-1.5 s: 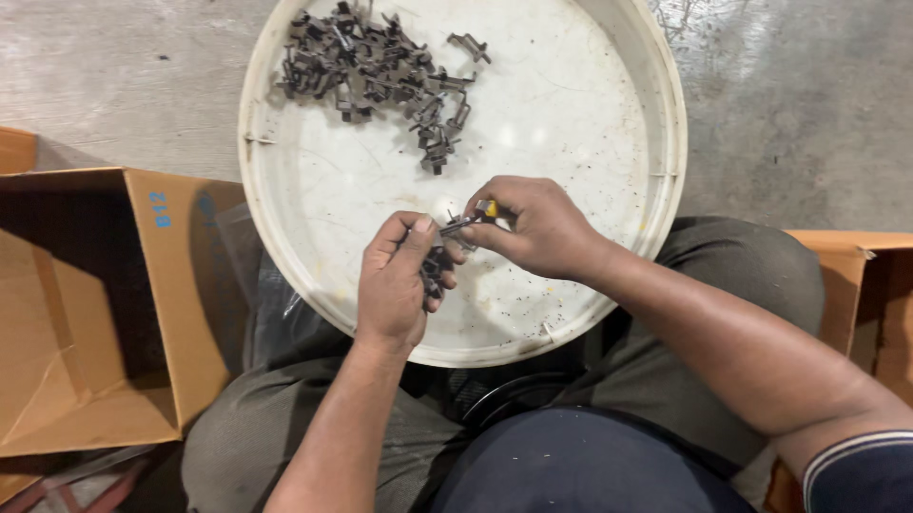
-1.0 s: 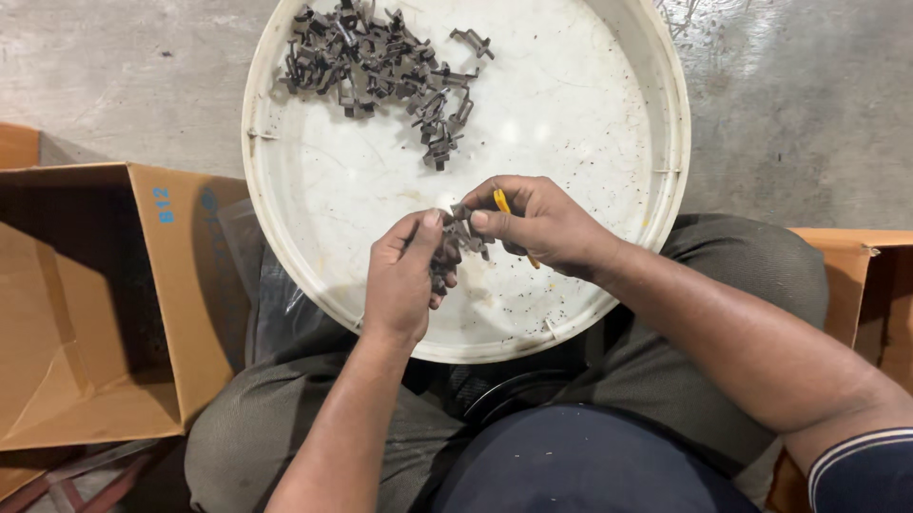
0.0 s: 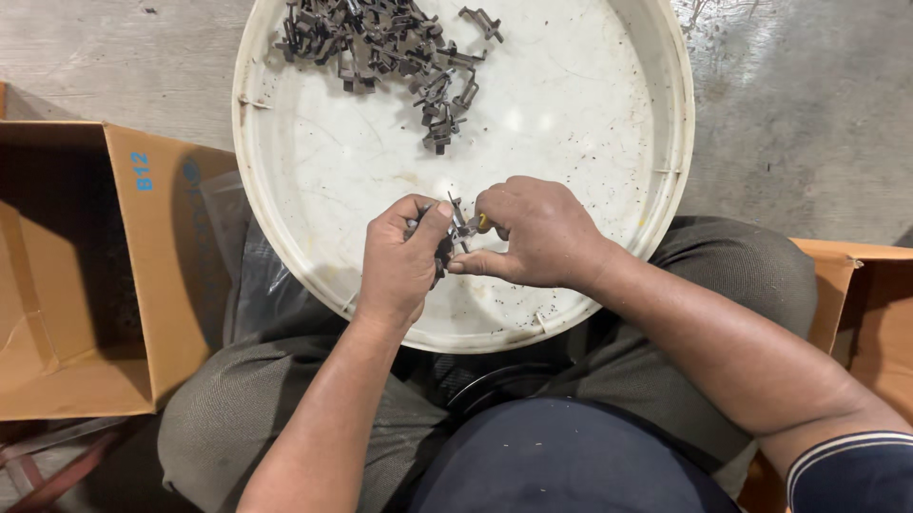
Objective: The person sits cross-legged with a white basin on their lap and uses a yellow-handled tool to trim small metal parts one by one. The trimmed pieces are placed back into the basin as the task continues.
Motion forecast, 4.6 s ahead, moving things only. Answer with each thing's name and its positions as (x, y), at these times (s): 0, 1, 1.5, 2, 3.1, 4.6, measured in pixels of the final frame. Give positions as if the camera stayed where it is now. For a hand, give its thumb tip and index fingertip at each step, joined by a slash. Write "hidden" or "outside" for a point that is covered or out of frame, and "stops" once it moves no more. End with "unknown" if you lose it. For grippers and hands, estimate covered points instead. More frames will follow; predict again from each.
yellow-handled trimming knife: (484, 221) (482, 239) (561, 190) (580, 169) (527, 202) (503, 200)
handful of small dark metal parts: (439, 256) (437, 259) (507, 233) (516, 213) (477, 232) (439, 260)
small dark metal clip: (461, 225) (461, 232) (525, 219) (535, 198) hidden (464, 225)
left hand: (447, 205)/(451, 220) (448, 205)/(453, 223) (518, 191)/(527, 197) (530, 175)/(531, 186) (496, 201)/(516, 188) (448, 210)/(455, 215)
right hand: (457, 272)/(492, 228) (457, 277)/(501, 246) (518, 221)/(546, 215) (553, 191)/(553, 183) (504, 212)/(529, 205) (465, 256)/(502, 212)

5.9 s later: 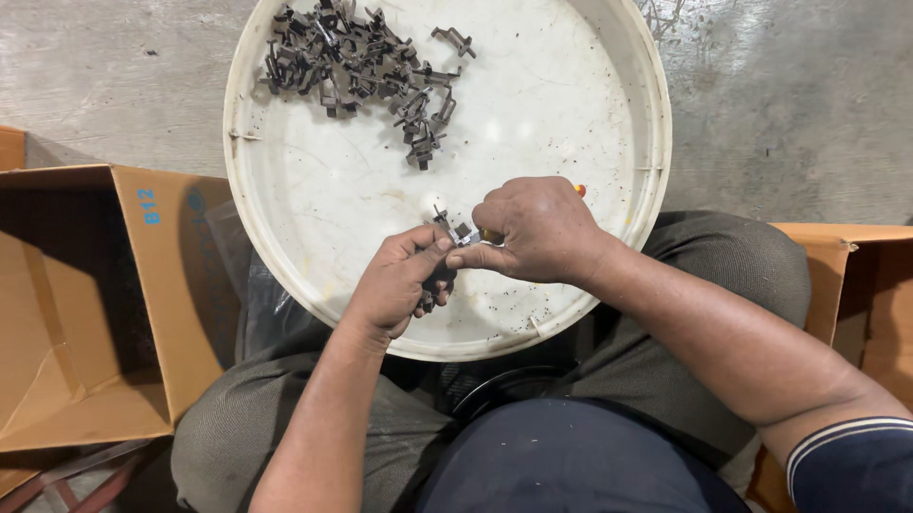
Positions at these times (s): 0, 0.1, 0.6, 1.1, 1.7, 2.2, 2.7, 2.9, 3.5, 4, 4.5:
yellow-handled trimming knife: (488, 232) (488, 226) (494, 248) (492, 198) (473, 238) (472, 242) (477, 251) (485, 217) (486, 241) (488, 241) (489, 210)
handful of small dark metal parts: (435, 285) (436, 285) (436, 279) (413, 274) (375, 236) (400, 248) (423, 268) (418, 264) (405, 262) (404, 258) (425, 271)
small dark metal clip: hidden hidden hidden (435, 242) (450, 233) (450, 229) (446, 240) (445, 226) (441, 245) (441, 245) (447, 235)
left hand: (447, 239)/(450, 258) (448, 239)/(450, 260) (444, 233)/(448, 252) (390, 209)/(413, 221) (395, 222)/(377, 207) (413, 216)/(414, 218) (434, 217)/(441, 228) (429, 232)/(434, 218) (440, 280)/(444, 254) (437, 273)/(437, 250) (447, 250)/(443, 236)
right hand: (453, 267)/(510, 240) (455, 266)/(506, 234) (462, 240)/(469, 233) (454, 231)/(458, 195) (473, 258)/(468, 242) (471, 250)/(469, 243) (470, 251)/(464, 238) (459, 265)/(475, 227) (454, 278)/(502, 250) (451, 269)/(509, 250) (459, 239)/(501, 220)

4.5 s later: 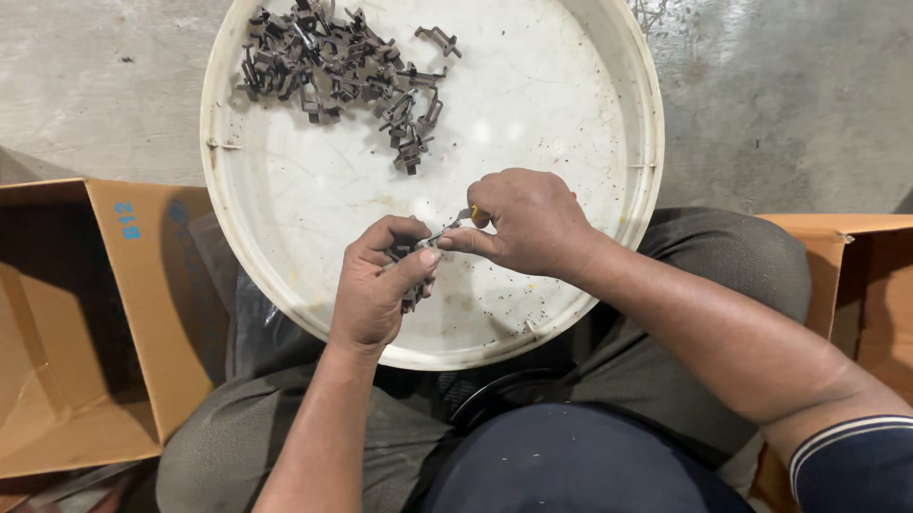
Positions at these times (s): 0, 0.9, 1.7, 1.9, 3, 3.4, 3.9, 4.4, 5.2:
handful of small dark metal parts: (411, 278) (412, 281) (411, 285) (412, 285) (416, 277) (418, 275) (421, 279) (420, 270) (395, 265)
small dark metal clip: (432, 239) (430, 245) (429, 244) (430, 244) (438, 236) (440, 243) (442, 248) (436, 232) (451, 238)
left hand: (433, 255)/(429, 240) (436, 257)/(431, 244) (435, 256)/(430, 243) (435, 256)/(432, 244) (408, 227)/(425, 235) (414, 225)/(427, 240) (420, 228)/(430, 241) (407, 220)/(426, 234) (395, 234)/(395, 221)
right hand: (445, 243)/(488, 222) (448, 247)/(488, 226) (445, 246)/(487, 228) (446, 247)/(487, 229) (442, 254)/(458, 220) (455, 246)/(484, 221) (456, 249)/(487, 225) (457, 251)/(474, 237) (460, 228)/(457, 232)

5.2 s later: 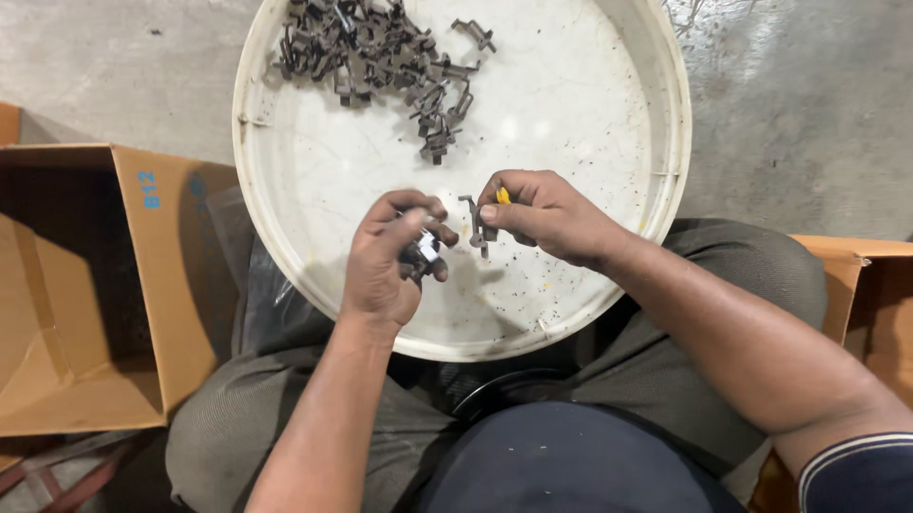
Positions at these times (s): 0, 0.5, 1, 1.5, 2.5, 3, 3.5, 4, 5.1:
yellow-handled trimming knife: (504, 197) (496, 204) (487, 231) (487, 235) (490, 241) hidden hidden hidden hidden
handful of small dark metal parts: (421, 248) (441, 254) (441, 259) (444, 259) (445, 262) (432, 253) stops
small dark metal clip: (478, 225) (461, 237) (461, 246) (464, 248) (464, 249) (450, 242) stops
left hand: (424, 216)/(424, 205) (449, 214)/(454, 220) (453, 217)/(454, 227) (456, 220)/(456, 231) (457, 221)/(457, 233) (440, 211)/(441, 224) (441, 213)/(443, 224) stops
right hand: (487, 215)/(483, 220) (474, 242)/(473, 219) (463, 289)/(500, 242) (465, 289)/(503, 245) (463, 291)/(510, 253) (477, 230)/(467, 224) (475, 246)/(464, 233) (477, 246)/(464, 237) (485, 220)/(470, 222)

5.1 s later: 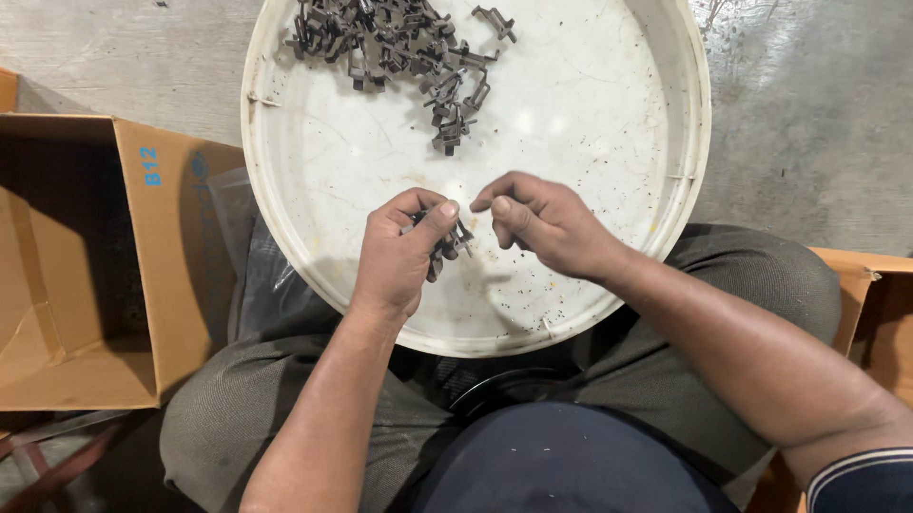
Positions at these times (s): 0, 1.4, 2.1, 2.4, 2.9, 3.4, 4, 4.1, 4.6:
yellow-handled trimming knife: hidden (499, 226) (501, 233) (511, 197) (503, 215) (499, 218) (504, 218) (504, 218) (516, 216)
small dark metal clip: (461, 232) (478, 238) (473, 235) (473, 227) (475, 219) (476, 218) (476, 217) (477, 217) (474, 209)
left hand: (454, 204)/(455, 216) (458, 215)/(464, 217) (453, 209)/(459, 211) (460, 211)/(468, 218) (462, 210)/(470, 228) (461, 210)/(468, 229) (462, 209)/(471, 227) (461, 210)/(471, 228) (454, 204)/(463, 224)
right hand: (494, 210)/(478, 212) (475, 287)/(505, 236) (474, 277)/(508, 238) (474, 243)/(509, 213) (470, 241)/(515, 222) (471, 240)/(517, 227) (470, 239)/(517, 227) (470, 239)/(516, 227) (478, 226)/(498, 211)

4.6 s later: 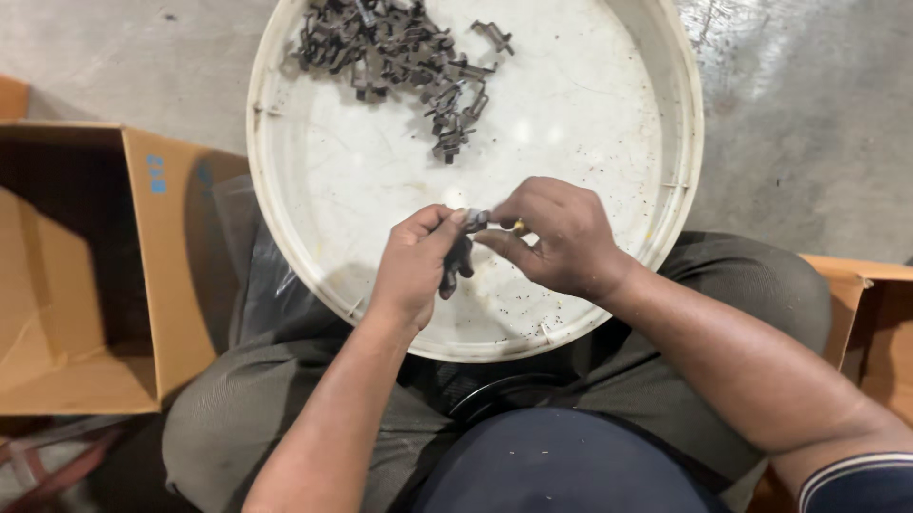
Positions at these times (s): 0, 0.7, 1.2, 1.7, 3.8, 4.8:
yellow-handled trimming knife: (516, 227) (546, 190) (549, 212) (546, 173) hidden (490, 293)
handful of small dark metal parts: (456, 261) (235, 229) hidden hidden hidden hidden
small dark metal clip: hidden (474, 199) (474, 199) (474, 199) hidden (467, 316)
left hand: (455, 215)/(464, 234) (237, 219)/(248, 221) outside (270, 422)/(220, 402) (415, 261)/(424, 273) (445, 295)/(454, 312)
right hand: (479, 237)/(498, 222) (509, 197)/(525, 192) (524, 226)/(532, 212) (529, 189)/(531, 169) (493, 305)/(513, 315) (475, 322)/(492, 295)

